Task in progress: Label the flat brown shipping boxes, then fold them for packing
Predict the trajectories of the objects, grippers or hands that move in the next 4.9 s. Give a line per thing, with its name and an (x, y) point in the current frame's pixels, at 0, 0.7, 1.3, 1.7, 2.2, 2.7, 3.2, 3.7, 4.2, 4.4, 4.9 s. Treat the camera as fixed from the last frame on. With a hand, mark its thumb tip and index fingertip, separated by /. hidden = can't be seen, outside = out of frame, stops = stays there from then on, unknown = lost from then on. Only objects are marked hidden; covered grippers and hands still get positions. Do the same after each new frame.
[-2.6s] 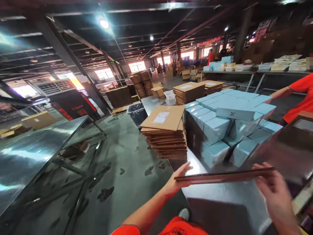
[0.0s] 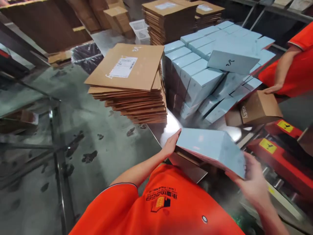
brown cardboard shipping box: (190, 164) (200, 162) (224, 141) (270, 132) outside hidden hidden hidden hidden hidden hidden
brown cardboard shipping box: (126, 67) (126, 67) (126, 67) (126, 67) (126, 67) (134, 65) (205, 77) (197, 156) (194, 163) (190, 168) (184, 156)
light blue product box: (211, 149) (199, 158) hidden hidden hidden hidden hidden hidden hidden hidden hidden
left hand: (178, 134)/(183, 131) (195, 155)/(190, 140) (208, 136)/(203, 136) (254, 124)/(240, 125) (277, 135)/(270, 125) (91, 69)/(93, 72) (90, 150)/(95, 135) (182, 135)/(183, 134) (188, 142)/(186, 137) (179, 156)/(178, 147) (169, 130)/(172, 126)
right hand: (228, 169)/(238, 152) (217, 163)/(209, 154) (211, 161)/(215, 157) (202, 164)/(212, 158) (205, 164)/(210, 159) (154, 94)/(157, 83) outside (213, 158)/(231, 139) (229, 163)/(212, 157) (204, 148)/(201, 151) (192, 135)/(185, 127)

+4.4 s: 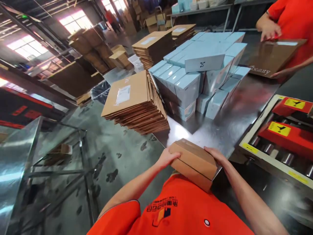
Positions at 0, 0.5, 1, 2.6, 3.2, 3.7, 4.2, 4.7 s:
brown cardboard shipping box: (194, 164) (185, 152) (192, 148) (221, 130) (263, 111) (274, 112) outside hidden
light blue product box: (188, 89) (188, 89) (188, 97) hidden hidden hidden hidden hidden
left hand: (181, 153)/(180, 146) (168, 131)/(171, 128) (173, 131)/(178, 127) (208, 128)/(204, 128) (247, 106)/(241, 109) (261, 103)/(252, 108) (256, 121)/(265, 107) (102, 103)/(105, 105)
right hand: (205, 142)/(205, 147) (185, 131)/(178, 125) (193, 102)/(195, 85) (214, 155)/(220, 150) (211, 162)/(215, 154) (211, 162)/(219, 153) (212, 155)/(216, 150) (139, 108)/(145, 99)

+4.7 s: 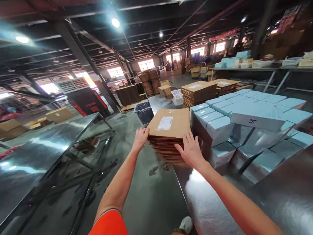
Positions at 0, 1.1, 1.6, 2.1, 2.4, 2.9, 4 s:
brown cardboard shipping box: (169, 123) (225, 232) (219, 234) (199, 204) (205, 218) (220, 224) (226, 223)
light blue product box: (222, 153) (222, 153) (222, 153) (222, 153) (219, 154) (246, 190) hidden
left hand: (147, 127)/(148, 129) (212, 197)/(212, 184) (205, 199)/(201, 193) (182, 181)/(185, 179) (186, 178)/(189, 176) (197, 182)/(200, 182) (215, 196)/(210, 194)
right hand: (176, 144)/(182, 135) (233, 229)/(263, 212) outside/(246, 231) unknown

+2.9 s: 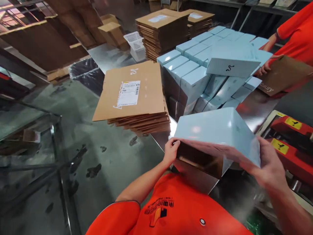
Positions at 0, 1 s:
left hand: (178, 142)/(181, 141) (193, 147)/(188, 145)
right hand: (235, 156)/(243, 136) (221, 161)/(219, 151)

